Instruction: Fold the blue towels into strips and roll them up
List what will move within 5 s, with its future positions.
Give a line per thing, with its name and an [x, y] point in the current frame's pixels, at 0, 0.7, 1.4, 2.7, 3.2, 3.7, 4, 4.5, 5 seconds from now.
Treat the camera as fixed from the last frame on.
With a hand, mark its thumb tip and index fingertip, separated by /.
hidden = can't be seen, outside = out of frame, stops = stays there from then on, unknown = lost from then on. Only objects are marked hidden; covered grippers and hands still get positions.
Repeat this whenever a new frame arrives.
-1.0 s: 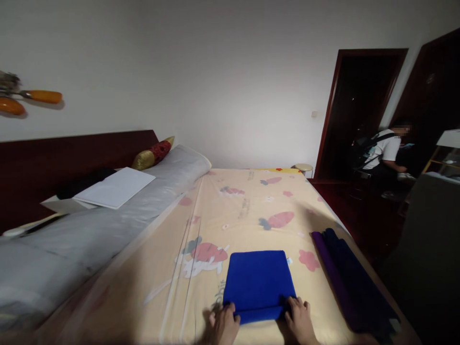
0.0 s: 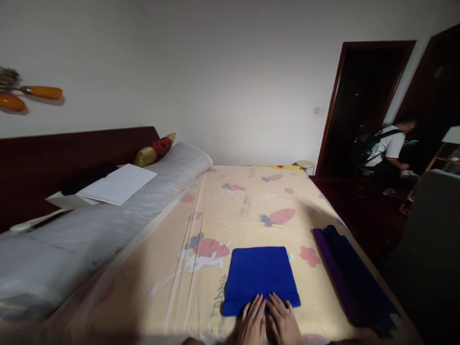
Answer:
left hand: [258, 317]/[265, 299] [243, 303]/[242, 286] [228, 308]/[237, 296] [240, 297]/[249, 281] [227, 295]/[230, 282] [232, 311]/[238, 294] [231, 298]/[236, 287] [232, 292]/[234, 280] [241, 281]/[238, 267]
right hand: [272, 317]/[266, 299] [281, 296]/[281, 282] [293, 300]/[287, 294] [273, 289]/[272, 277] [286, 287]/[286, 274] [286, 304]/[283, 291] [287, 292]/[283, 287] [281, 287]/[282, 276] [279, 278]/[280, 267]

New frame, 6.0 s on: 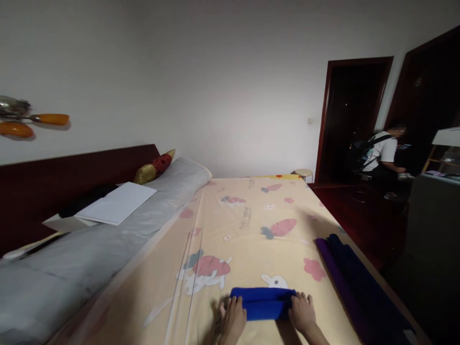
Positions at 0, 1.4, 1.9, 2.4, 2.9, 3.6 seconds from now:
blue towel: [262, 303] [260, 301] [263, 300] [265, 297] [286, 297] [295, 296]
left hand: [240, 308]/[242, 297] [245, 304]/[255, 291] [255, 314]/[260, 289] [239, 308]/[245, 290] [286, 336]/[278, 317] [294, 329]/[289, 308]
right hand: [293, 307]/[289, 299] [285, 307]/[276, 286] [276, 314]/[270, 288] [291, 302]/[288, 291] [289, 276]/[291, 260] [287, 286]/[291, 277]

